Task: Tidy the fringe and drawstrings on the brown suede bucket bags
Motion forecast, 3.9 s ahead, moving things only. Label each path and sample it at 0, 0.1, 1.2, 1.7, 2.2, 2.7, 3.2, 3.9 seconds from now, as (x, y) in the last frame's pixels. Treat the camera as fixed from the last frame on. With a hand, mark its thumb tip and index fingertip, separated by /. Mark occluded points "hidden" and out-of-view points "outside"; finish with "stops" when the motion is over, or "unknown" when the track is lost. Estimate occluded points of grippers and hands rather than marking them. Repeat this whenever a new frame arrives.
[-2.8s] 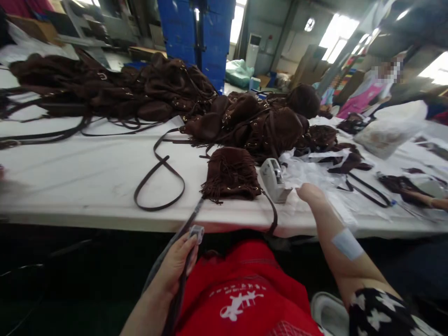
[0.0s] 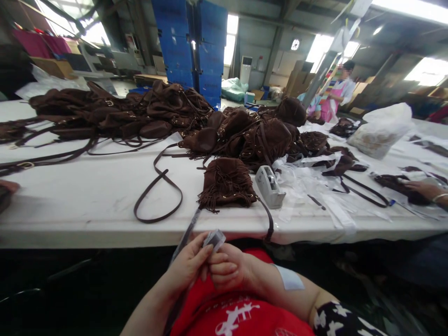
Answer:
plastic-wrapped brown bag strap: (214, 240) (215, 240) (211, 238) (206, 235) (214, 235) (214, 242) (205, 258) (210, 257)
left hand: (214, 246)/(218, 236) (213, 244)/(217, 237) (205, 245)/(209, 233) unknown
right hand: (208, 246)/(221, 259) (206, 246)/(220, 261) (212, 239)/(211, 239) (197, 243)/(196, 243) (204, 234)/(204, 243) (202, 247)/(208, 259) (212, 278)/(201, 240) (208, 266)/(212, 252)

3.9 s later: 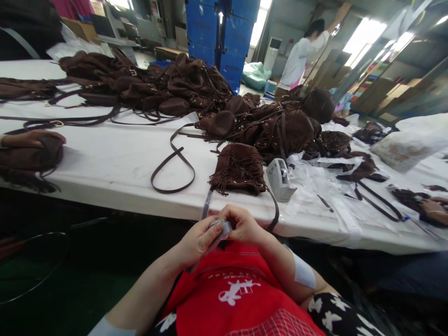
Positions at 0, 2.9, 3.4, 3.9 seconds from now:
plastic-wrapped brown bag strap: (221, 230) hidden hidden (221, 216)

